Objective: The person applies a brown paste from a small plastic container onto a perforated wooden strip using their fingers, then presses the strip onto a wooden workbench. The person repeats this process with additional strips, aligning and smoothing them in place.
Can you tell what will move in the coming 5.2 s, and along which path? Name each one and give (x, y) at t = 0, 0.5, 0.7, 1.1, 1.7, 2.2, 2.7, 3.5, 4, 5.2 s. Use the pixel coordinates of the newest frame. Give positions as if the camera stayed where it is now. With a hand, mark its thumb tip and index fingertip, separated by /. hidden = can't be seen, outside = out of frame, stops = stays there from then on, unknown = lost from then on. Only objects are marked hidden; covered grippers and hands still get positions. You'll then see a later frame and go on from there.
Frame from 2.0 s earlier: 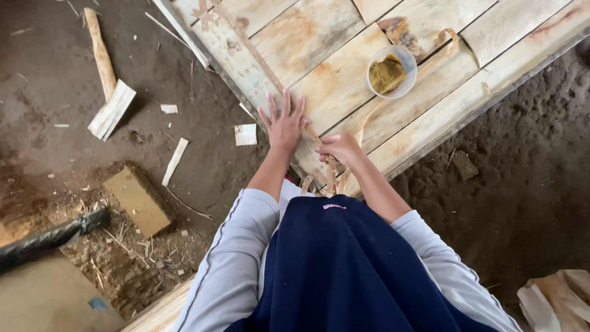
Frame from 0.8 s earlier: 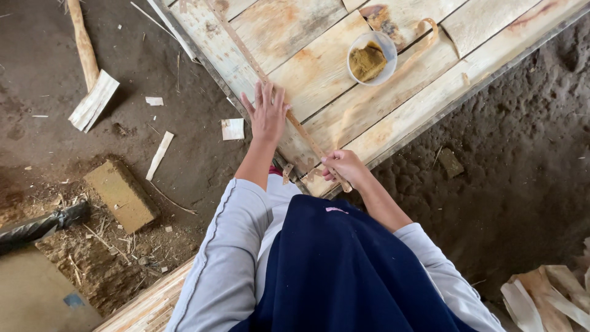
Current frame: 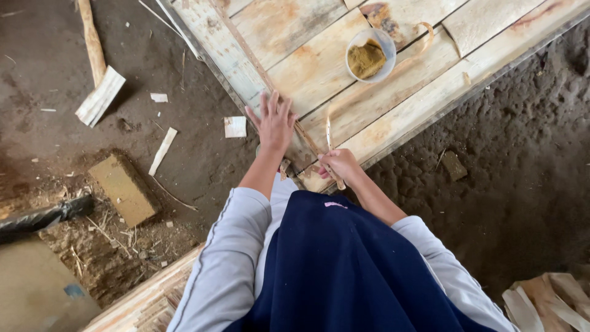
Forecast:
small plastic cup of brown paste: (371, 56) (371, 56) (371, 56) (371, 56) (371, 56) (372, 73) (385, 117) stops
long perforated tan strip: (339, 105) (339, 105) (340, 103) (339, 104) (339, 106) (334, 120) (334, 120) (334, 120) (336, 118) (340, 116)
left hand: (296, 115)/(288, 99) (308, 131)/(297, 109) (313, 137)/(298, 111) (317, 144)/(303, 120) (319, 146)/(306, 122) stops
right hand: (319, 157)/(321, 165) (318, 157)/(321, 165) (318, 158)/(321, 166) (319, 156)/(320, 164) (329, 156)/(333, 161) (361, 105)/(360, 104) (354, 122)/(363, 108) (339, 149)/(340, 146) (320, 153)/(319, 154) (353, 128)/(369, 116)

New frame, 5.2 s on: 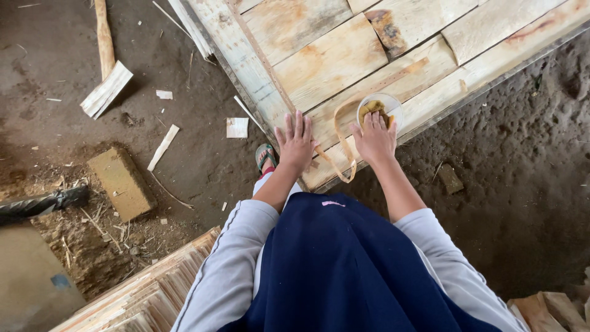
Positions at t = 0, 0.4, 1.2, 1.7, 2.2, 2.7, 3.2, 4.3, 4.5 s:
long perforated tan strip: (338, 114) (338, 114) (340, 114) (340, 114) (341, 112) (344, 108) (350, 105) (335, 63) (335, 63)
left hand: (318, 142)/(308, 119) (319, 142)/(308, 119) (318, 142)/(307, 119) (324, 152)/(307, 119) (326, 158)/(316, 131) (326, 161)/(316, 129) (330, 170)/(317, 129) (270, 66)/(259, 45) (262, 50)/(254, 25)
right hand: (351, 124)/(367, 115) (331, 145)/(333, 148) (322, 158)/(323, 166) (320, 163)/(323, 172) (321, 167)/(325, 175) (326, 166)/(330, 168) (324, 161)/(337, 152) (258, 28)/(265, 0) (241, 18)/outside

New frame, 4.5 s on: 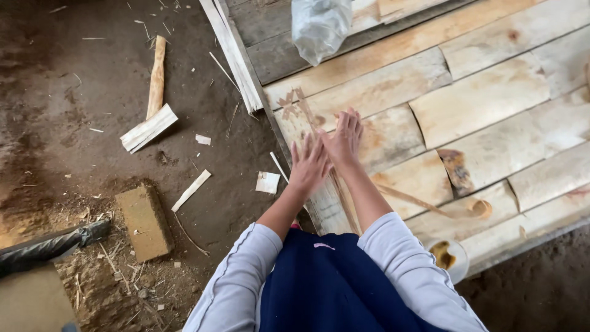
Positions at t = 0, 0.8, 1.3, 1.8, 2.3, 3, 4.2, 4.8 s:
long perforated tan strip: (406, 197) (404, 174) (410, 181) (418, 188) (405, 183) (410, 195) (456, 244) (453, 243)
left hand: (332, 164)/(329, 141) (329, 164)/(327, 143) (333, 166)/(320, 138) (334, 197)/(334, 176) (348, 236)/(351, 216) (363, 268)/(361, 239) (429, 278)/(432, 274) (426, 276)/(427, 281)
right hand: (318, 134)/(337, 117) (296, 83)/(323, 77) (315, 136)/(341, 117) (336, 185)/(357, 167) (355, 230)/(371, 210) (376, 285)/(377, 255) (483, 236)/(483, 215) (476, 222)/(476, 204)

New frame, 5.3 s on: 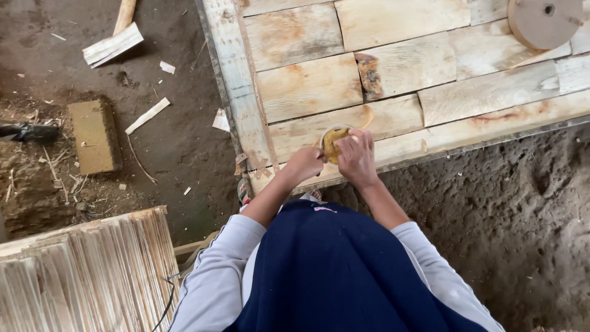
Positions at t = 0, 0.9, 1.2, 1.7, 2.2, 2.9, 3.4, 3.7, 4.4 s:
long perforated tan strip: (355, 131) (355, 121) (348, 127) (339, 144) (331, 159) (364, 116) (404, 116) (422, 121) (368, 129)
left hand: (324, 159)/(326, 164) (332, 142)/(328, 163) (324, 155)/(325, 171) (332, 170)/(333, 179) (331, 170)/(333, 179) (360, 130)/(368, 123) (428, 126)/(431, 110) (414, 137)/(418, 111) (363, 109)/(362, 105)
right hand: (347, 152)/(337, 145) (329, 157)/(326, 138) (330, 158)/(326, 139) (331, 163)/(323, 142) (335, 164)/(326, 141) (374, 124)/(382, 106) (448, 83)/(418, 106) (438, 89)/(424, 92) (373, 139)/(371, 133)

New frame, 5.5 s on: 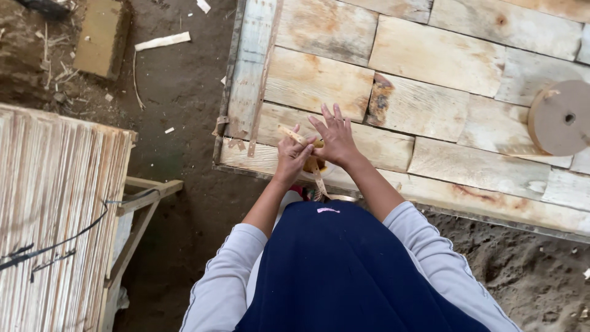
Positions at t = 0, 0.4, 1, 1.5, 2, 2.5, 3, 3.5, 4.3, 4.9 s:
long perforated tan strip: (313, 164) (314, 163) (336, 120) (394, 97) (391, 78) (371, 72) stops
left hand: (313, 146)/(315, 136) (317, 136)/(321, 130) (341, 58)/(349, 54) (381, 37)/(377, 43) (378, 18)/(379, 23) (374, 20)/(369, 21) (378, 8)/(376, 6) (377, 12)/(376, 8) outside (377, 22)/(383, 12)
right hand: (310, 151)/(309, 119) (311, 154)/(309, 114) (330, 137)/(329, 117) (402, 103)/(401, 111) (401, 93)/(399, 102) (372, 86)/(370, 94) (367, 88)/(363, 96) stops

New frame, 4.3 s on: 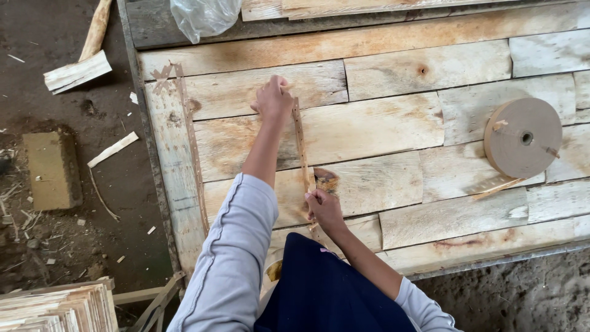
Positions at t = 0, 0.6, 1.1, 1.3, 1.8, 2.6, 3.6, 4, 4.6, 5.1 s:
long perforated tan strip: (306, 170) (306, 173) (307, 176) (307, 175) (309, 177) (309, 178) (312, 184) (317, 224) (329, 234) (339, 279)
left hand: (284, 93)/(284, 88) (299, 121)/(302, 107) (304, 140)/(301, 108) (303, 141)/(303, 106) (307, 159)/(305, 130) (311, 176)/(307, 143) (314, 175)/(312, 126) (311, 176)/(312, 120) (332, 187)/(332, 181) (350, 257)/(351, 252)
right hand: (307, 195)/(307, 203) (307, 194)/(307, 203) (306, 195)/(306, 204) (305, 196)/(306, 205) (305, 197)/(305, 205) (303, 196)/(304, 204) (309, 196)/(310, 202) (311, 206)/(310, 211) (323, 221)/(323, 204) (331, 250)/(329, 235)

